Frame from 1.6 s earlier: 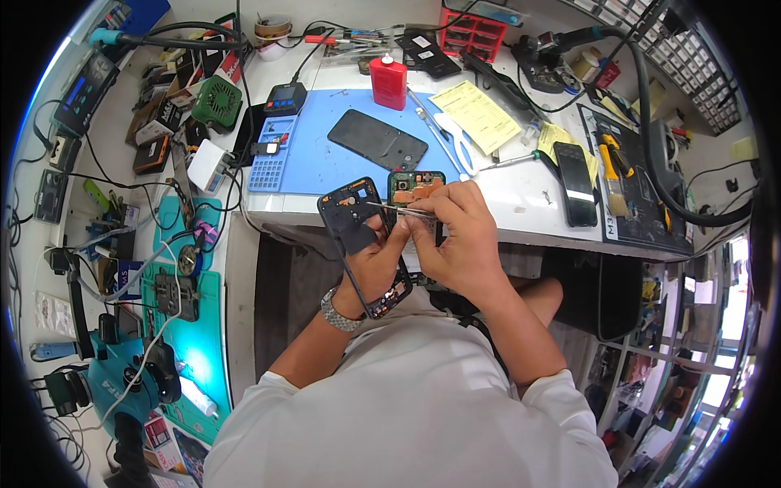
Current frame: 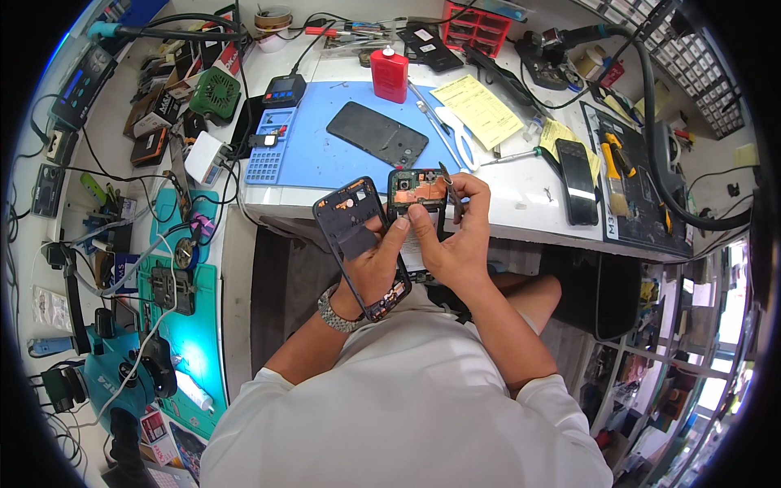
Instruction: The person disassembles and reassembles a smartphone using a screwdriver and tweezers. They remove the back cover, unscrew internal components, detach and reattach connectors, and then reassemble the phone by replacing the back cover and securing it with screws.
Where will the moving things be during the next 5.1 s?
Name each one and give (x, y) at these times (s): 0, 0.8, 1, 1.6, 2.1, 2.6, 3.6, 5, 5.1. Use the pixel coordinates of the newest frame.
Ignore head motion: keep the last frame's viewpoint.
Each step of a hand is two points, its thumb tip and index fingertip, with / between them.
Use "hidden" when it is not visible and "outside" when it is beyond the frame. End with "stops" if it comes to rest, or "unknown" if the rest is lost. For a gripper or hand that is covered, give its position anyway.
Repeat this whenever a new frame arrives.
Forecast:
dark phone mid-frame housing: (360, 244) (363, 242) (363, 244) (366, 248) (371, 250) (374, 253) (376, 177) (372, 195) (373, 198)
smartphone body with screen and exposed battery: (416, 210) (417, 207) (419, 208) (420, 211) (426, 211) (431, 212) (383, 186) (376, 202) (376, 207)
metal tweezers: (453, 195) (444, 201) (451, 203) (466, 187) (462, 186) (471, 187) (469, 244) (458, 221) (454, 212)
left hand: (401, 226)/(407, 212) (403, 220)/(408, 210) (403, 221)/(409, 204) (406, 224)/(413, 206) (411, 230)/(416, 218) (412, 232)/(415, 225) (356, 191)/(366, 163) (336, 177)/(364, 177) (339, 179)/(365, 183)
right hand: (413, 212)/(448, 183) (420, 211)/(418, 197) (414, 207)/(430, 188) (414, 208)/(447, 183) (417, 210)/(447, 177) (416, 214)/(436, 181) (429, 223)/(435, 218) (418, 235)/(418, 228) (424, 229)/(427, 219)

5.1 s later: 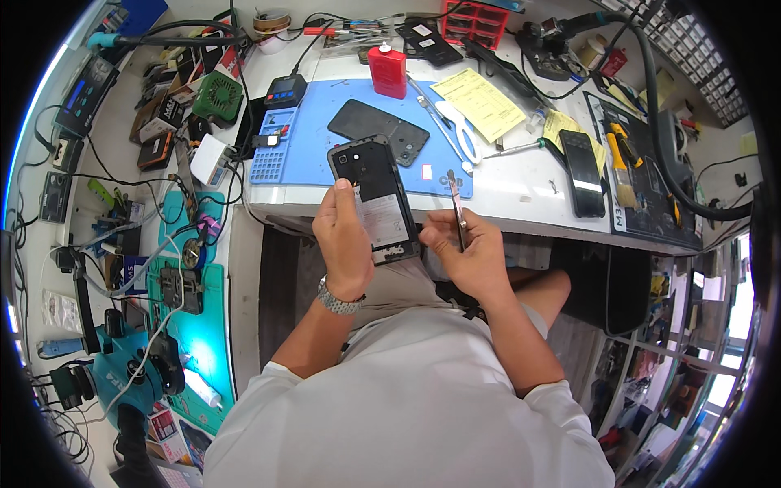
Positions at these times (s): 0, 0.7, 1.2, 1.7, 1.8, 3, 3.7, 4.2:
dark phone mid-frame housing: (375, 199) (418, 244) (426, 254) (426, 194) (411, 167) (482, 153) (537, 164) (539, 178)
smartphone body with screen and exposed battery: (378, 207) (421, 246) (429, 255) (423, 199) (407, 169) (484, 151) (537, 161) (539, 176)
metal tweezers: (458, 211) (471, 214) (435, 231) (513, 167) (501, 144) (559, 180) (576, 205) (575, 216)
left hand: (340, 181)/(367, 184) (404, 248)/(400, 243) (414, 257)/(413, 255) (377, 211)/(375, 187) (355, 181)/(360, 166) (471, 159)/(480, 129) (523, 175)/(537, 151) (520, 186)/(529, 164)
right hand: (427, 229)/(430, 218) (437, 229)/(440, 211) (424, 244)/(429, 241) (471, 167)/(466, 176) (466, 146)/(458, 148) (519, 146)/(523, 134) (546, 168)/(566, 146) (552, 176)/(568, 163)

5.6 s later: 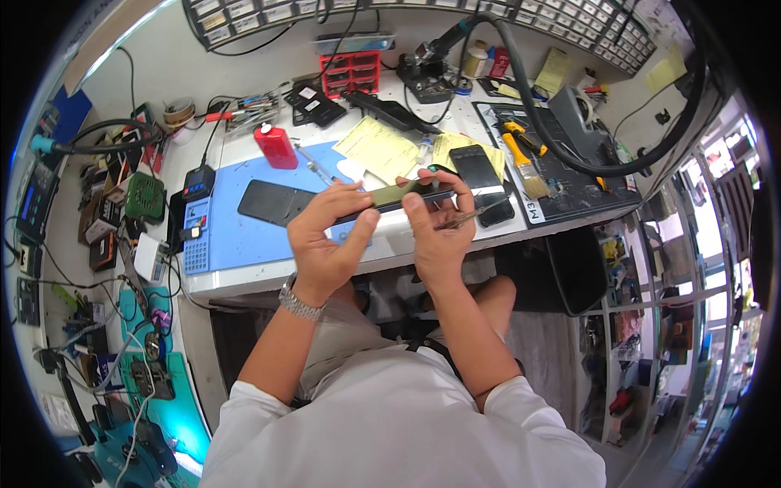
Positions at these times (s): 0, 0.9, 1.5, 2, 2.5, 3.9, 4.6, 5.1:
dark phone mid-frame housing: (388, 205) (314, 191) (298, 215) (306, 226) (342, 226) (314, 230) (295, 238) (320, 271)
smartphone body with screen and exposed battery: (388, 196) (310, 191) (296, 214) (306, 224) (342, 223) (314, 227) (292, 238) (314, 270)
metal tweezers: (470, 215) (370, 247) (356, 214) (394, 151) (402, 157) stops
left hand: (370, 215)/(359, 193) (319, 194)/(302, 170) (282, 200)/(283, 177) (288, 200)/(306, 194) (333, 238)/(329, 228) (303, 237)/(305, 220) (277, 215)/(304, 208) (318, 251)/(326, 229)
right hand: (402, 201)/(435, 174) (339, 231)/(342, 197) (351, 222)/(361, 196) (387, 161)/(384, 146) (356, 222)/(356, 212) (322, 229)/(318, 218) (320, 223)/(322, 199) (346, 235)/(340, 215)

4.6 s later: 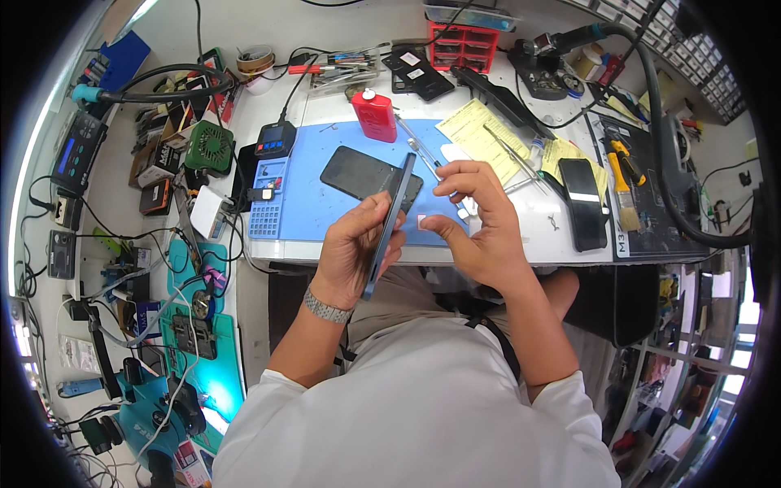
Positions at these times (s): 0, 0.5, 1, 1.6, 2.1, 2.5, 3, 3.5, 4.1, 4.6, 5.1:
dark phone mid-frame housing: (389, 226) (412, 268) (414, 275) (418, 274) (408, 272) (399, 288) (401, 195) (406, 209) (410, 222) (421, 238) (435, 237)
smartphone body with screen and exposed battery: (386, 226) (405, 266) (408, 272) (414, 271) (403, 272) (394, 288) (404, 204) (410, 217) (414, 228) (422, 241) (435, 234)
left hand: (373, 199)/(402, 193) (416, 250)/(420, 218) (412, 256)/(430, 226) (415, 255)/(434, 233) (405, 240)/(426, 237) (398, 230)/(419, 229) (411, 206)/(414, 186) (418, 219)/(416, 199) (425, 245)/(419, 223) (423, 258)/(424, 235) (419, 262)/(418, 253)
right hand: (426, 220)/(433, 194) (447, 235)/(450, 216) (443, 242)/(462, 222) (455, 236)/(461, 222) (433, 266)/(423, 259) (422, 278)/(409, 274) (415, 184)/(424, 173) (423, 195)/(433, 185) (418, 215)/(443, 208) (424, 236)/(463, 216) (429, 250)/(456, 220)

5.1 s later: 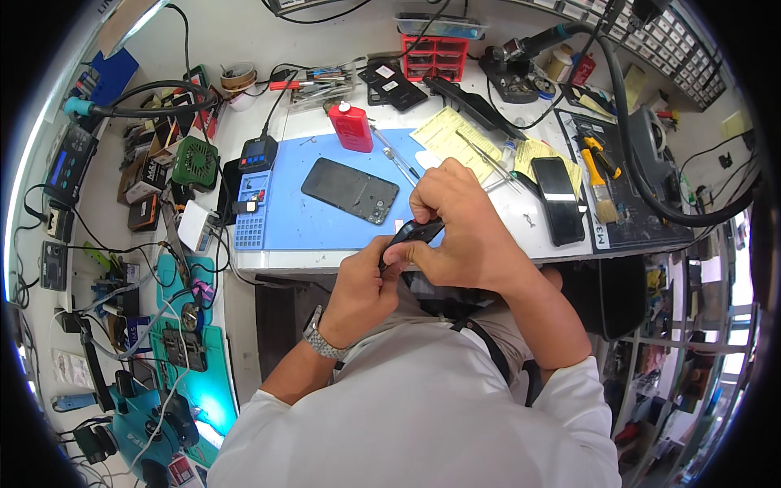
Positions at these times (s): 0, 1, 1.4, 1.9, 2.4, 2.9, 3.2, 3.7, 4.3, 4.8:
dark phone mid-frame housing: (411, 238) (399, 241) (397, 239) (393, 239) (357, 231) (346, 220) (341, 225) (343, 228) (335, 218) (338, 214)
smartphone body with screen and exposed battery: (411, 235) (397, 238) (396, 237) (392, 237) (360, 239) (350, 226) (348, 228) (351, 231) (343, 225) (344, 219)
left hand: (398, 265)/(397, 256) (400, 260)/(396, 252) (401, 256)/(397, 246) (400, 257)/(395, 244) (369, 233)/(372, 221) (367, 227)/(363, 212) (371, 229)/(360, 218) (368, 231)/(359, 218) (349, 218)/(344, 202) (353, 220)/(339, 199)
right hand: (406, 250)/(429, 219) (411, 244)/(407, 216) (414, 236)/(406, 214) (411, 238)/(403, 217) (398, 221)/(396, 202) (390, 254)/(393, 242) (383, 260)/(385, 249) (395, 222)/(394, 215) (381, 249)/(391, 230) (373, 250)/(395, 238)

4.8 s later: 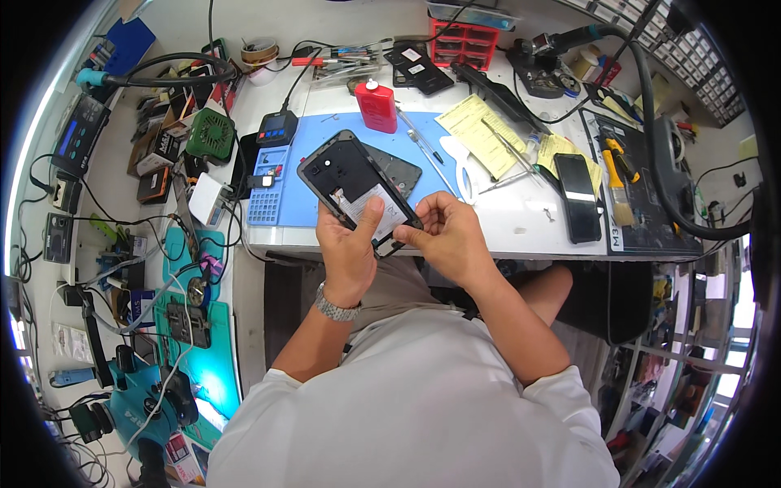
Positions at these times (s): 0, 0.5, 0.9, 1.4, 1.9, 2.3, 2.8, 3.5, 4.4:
dark phone mid-frame housing: (359, 193) (353, 187) (336, 180) (328, 177) (342, 185) (334, 199) (337, 196) (360, 204) (372, 210)
smartphone body with screen and exposed battery: (365, 199) (361, 192) (348, 178) (344, 178) (351, 187) (354, 184) (362, 189) (366, 207) (394, 202)
left hand: (375, 199)/(361, 178) (371, 195)/(351, 171) (354, 177)/(330, 161) (347, 172)/(319, 164) (339, 174)/(337, 160) (309, 186)/(348, 166) (348, 187)/(355, 170) (387, 203)/(367, 189) (392, 212)/(382, 181)
right hand: (392, 232)/(415, 221) (392, 219)/(421, 229) (379, 209)/(403, 200) (365, 215)/(387, 202) (371, 220)/(386, 223) (372, 249)/(382, 237) (392, 245)/(392, 234) (521, 160)/(527, 153) (515, 151)/(524, 147)

